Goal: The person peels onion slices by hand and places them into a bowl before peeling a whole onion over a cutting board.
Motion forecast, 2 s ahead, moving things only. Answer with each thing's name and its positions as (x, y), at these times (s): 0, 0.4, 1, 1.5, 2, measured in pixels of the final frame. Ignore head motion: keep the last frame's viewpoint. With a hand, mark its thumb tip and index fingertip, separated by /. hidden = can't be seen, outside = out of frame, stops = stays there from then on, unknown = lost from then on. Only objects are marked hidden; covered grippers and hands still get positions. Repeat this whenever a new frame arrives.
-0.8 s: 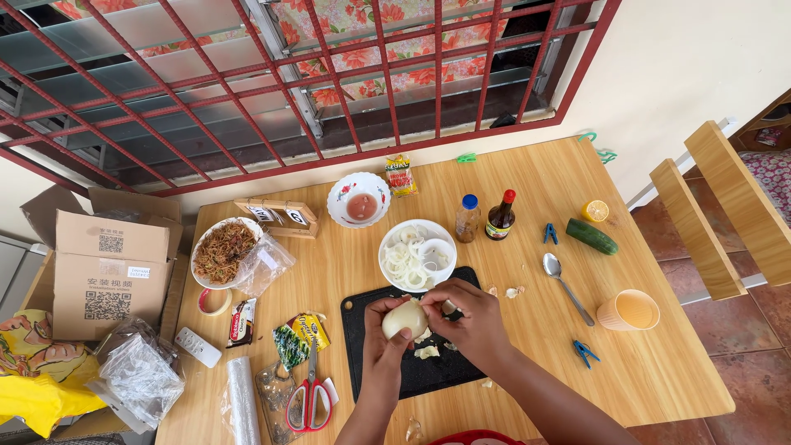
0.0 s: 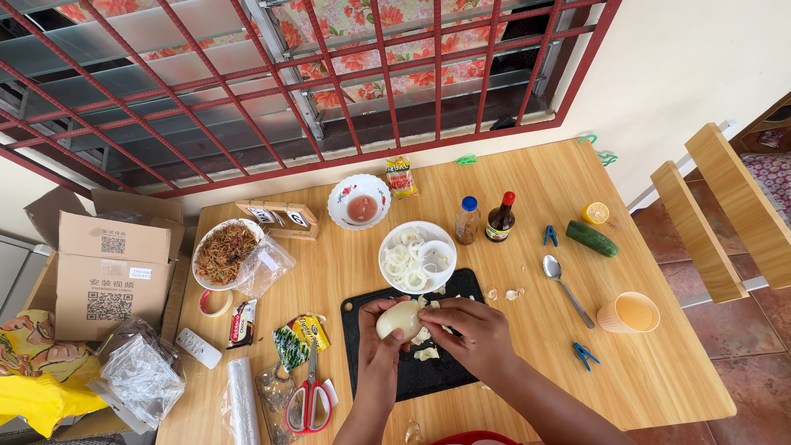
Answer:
whole white onion: (399, 321) (402, 323) (402, 321) (405, 335) (367, 319)
left hand: (396, 326)/(389, 307) (403, 332)/(395, 307) (406, 330)/(395, 305) (418, 362)/(393, 309) (352, 307)/(368, 307)
right hand: (424, 323)/(423, 311) (431, 320)/(427, 307) (426, 319)/(431, 312) (459, 286)/(461, 280) (453, 308)/(445, 305)

